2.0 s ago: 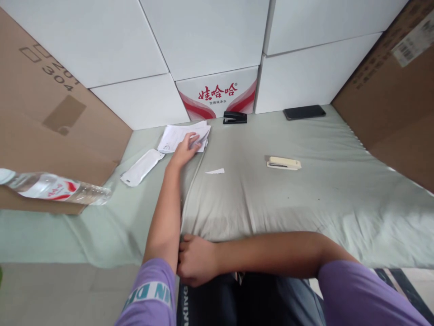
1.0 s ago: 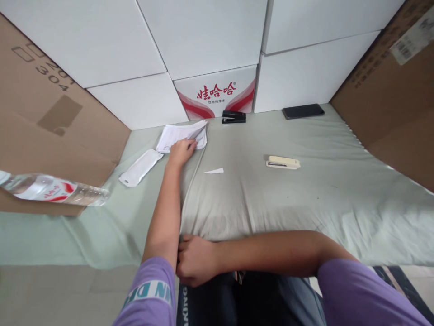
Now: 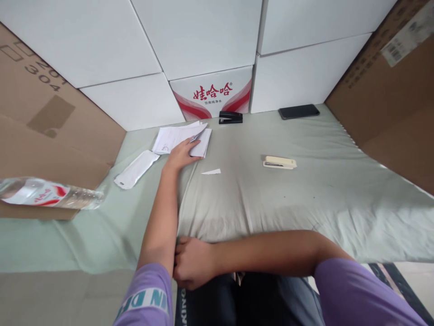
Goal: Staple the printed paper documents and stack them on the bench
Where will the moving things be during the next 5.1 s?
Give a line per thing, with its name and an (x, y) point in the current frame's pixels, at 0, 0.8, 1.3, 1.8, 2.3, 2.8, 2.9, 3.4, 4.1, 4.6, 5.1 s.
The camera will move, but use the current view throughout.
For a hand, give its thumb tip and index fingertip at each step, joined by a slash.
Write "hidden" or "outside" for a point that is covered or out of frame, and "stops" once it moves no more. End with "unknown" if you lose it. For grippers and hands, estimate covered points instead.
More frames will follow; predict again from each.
printed sheets with black photo: (179, 138) (202, 151) (223, 163) (223, 169) (228, 186) (236, 221) (239, 226) (240, 226) (237, 230) stops
right hand: (178, 279)/(182, 272) (188, 235)/(187, 229) (244, 167)/(235, 163) (235, 177)/(231, 171) (242, 168)/(235, 159) (233, 182)/(223, 182) (232, 188)/(221, 186) (232, 189)/(230, 195) (230, 193)/(219, 188) (232, 194)/(219, 189) (230, 194)/(221, 192)

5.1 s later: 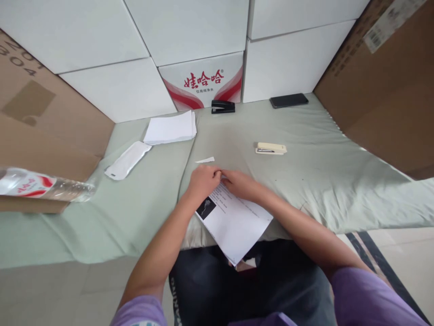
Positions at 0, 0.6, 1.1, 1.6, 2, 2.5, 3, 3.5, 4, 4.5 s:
printed sheets with black photo: (233, 216) (236, 207) (237, 200) (227, 157) (225, 158) (222, 157) (232, 145) (238, 133) stops
left hand: (217, 171)/(222, 175) (218, 167)/(221, 166) (221, 165)/(220, 161) (197, 152)/(199, 150) (202, 156)/(195, 144) (195, 152)/(194, 148) (197, 149)/(201, 149) (182, 140)/(181, 129) (174, 139)/(176, 133) (166, 134)/(168, 128)
right hand: (224, 179)/(215, 179) (226, 171)/(225, 177) (227, 166)/(222, 169) (257, 151)/(249, 146) (250, 157)/(245, 151) (242, 160)/(237, 152) (252, 142)/(252, 146) (255, 139)/(255, 136) stops

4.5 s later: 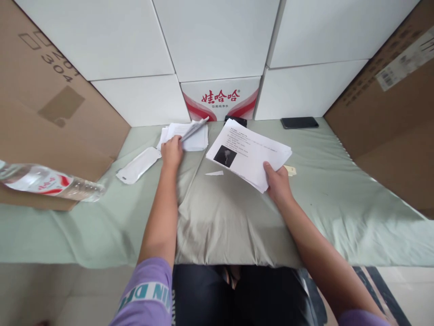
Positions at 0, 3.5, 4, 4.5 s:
printed sheets with black photo: (248, 154) hidden (315, 291) (315, 291)
left hand: (179, 143)/(181, 137) (189, 166)/(188, 159) (194, 158)/(190, 149) (187, 143)/(188, 147)

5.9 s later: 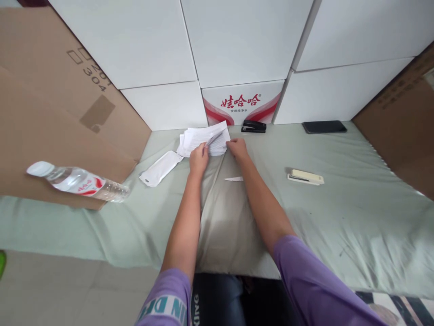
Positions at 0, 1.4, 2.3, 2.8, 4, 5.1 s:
set of printed text sheets: (205, 135) (208, 137) (209, 138) (209, 137) (214, 139) (260, 177)
left hand: (207, 147)/(208, 143) (216, 148)/(215, 141) (207, 147)/(209, 143) (217, 150)/(215, 143) (211, 141)/(213, 139) (235, 167)/(231, 158)

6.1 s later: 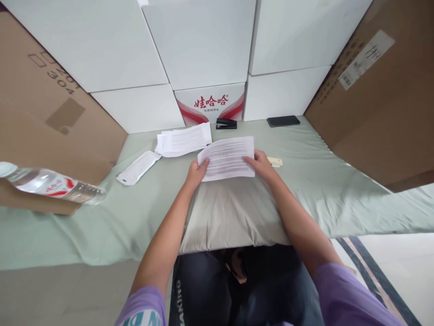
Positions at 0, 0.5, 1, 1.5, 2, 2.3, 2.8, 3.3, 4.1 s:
set of printed text sheets: (227, 158) (227, 171) (237, 176) (237, 175) (240, 176) (242, 177) stops
cream stapler: (273, 162) (273, 162) (267, 160) (263, 163) (263, 160) (262, 161) (263, 163) (265, 162) hidden
left hand: (209, 158)/(210, 157) (212, 167)/(214, 163) (221, 172)/(225, 167) (220, 171)/(224, 166) (222, 173)/(226, 167) (223, 174)/(228, 168) stops
right hand: (245, 156)/(241, 153) (274, 144)/(273, 144) (267, 149)/(265, 150) (263, 154)/(259, 154) (267, 152)/(264, 152) (265, 153)/(262, 154) (265, 148)/(261, 146) (263, 148)/(260, 147) (260, 150)/(256, 149)

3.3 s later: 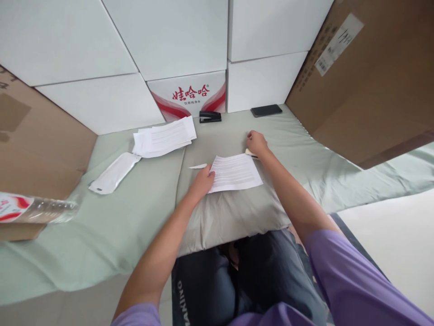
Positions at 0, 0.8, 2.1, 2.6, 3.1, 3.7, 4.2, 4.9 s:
set of printed text sheets: (235, 173) (232, 173) (252, 119) (256, 129) stops
small triangular paper scrap: (199, 167) (199, 167) (203, 166) (196, 159) (163, 153) (129, 147) stops
set of printed text sheets: (166, 136) (166, 136) (166, 136) (166, 136) (166, 136) (169, 135) (171, 132) (172, 128)
left hand: (213, 172)/(217, 166) (212, 171)/(217, 165) (204, 169)/(203, 164) (191, 160)/(193, 162) unknown
right hand: (250, 140)/(246, 138) (247, 141)/(242, 141) (266, 131)/(264, 129) (276, 127)/(290, 120) (285, 132)/(289, 128) (285, 132)/(288, 129) (285, 131)/(289, 129) (283, 129)/(285, 126)

